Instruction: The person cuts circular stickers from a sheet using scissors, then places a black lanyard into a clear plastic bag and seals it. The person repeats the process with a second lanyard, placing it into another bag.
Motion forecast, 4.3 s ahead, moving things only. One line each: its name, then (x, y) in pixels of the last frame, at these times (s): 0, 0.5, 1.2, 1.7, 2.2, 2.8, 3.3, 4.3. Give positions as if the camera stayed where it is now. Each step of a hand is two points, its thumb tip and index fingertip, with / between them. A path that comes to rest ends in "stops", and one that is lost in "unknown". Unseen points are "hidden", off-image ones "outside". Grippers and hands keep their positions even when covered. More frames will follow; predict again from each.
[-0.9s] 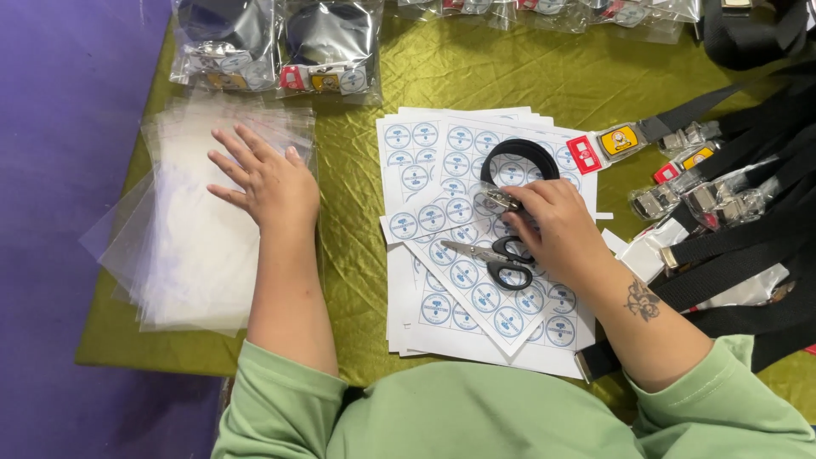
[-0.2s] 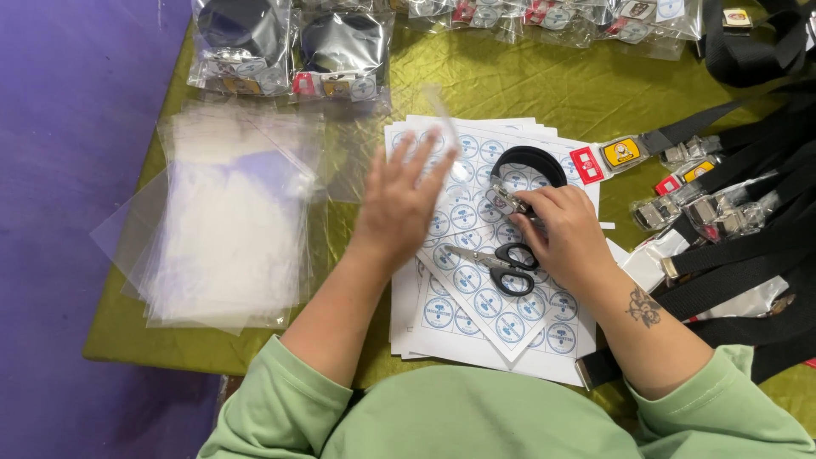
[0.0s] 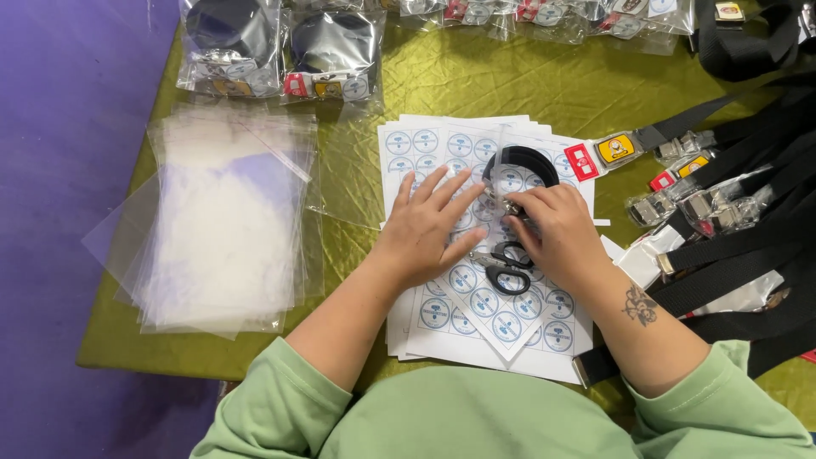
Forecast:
clear plastic bag: (408, 179) (405, 178) (384, 157) (425, 196) (429, 144) (430, 125) (445, 113) (457, 139)
coiled black lanyard with metal buckle: (520, 182) (518, 184) (516, 183) (513, 184) (515, 183) (515, 185) (501, 186) (501, 194)
left hand: (487, 234)/(482, 185) (458, 212)/(479, 193) (415, 180)/(416, 171) (486, 218)/(488, 225) (442, 200)/(454, 192) (421, 190)/(433, 185) (411, 178)/(423, 156) (444, 200)/(468, 176)
right hand: (509, 218)/(508, 197) (506, 221)/(504, 202) (509, 218)/(505, 197) (506, 220)/(504, 200) (507, 218)/(504, 198) (506, 220)/(503, 200) (498, 230)/(493, 209) (493, 233)/(492, 212)

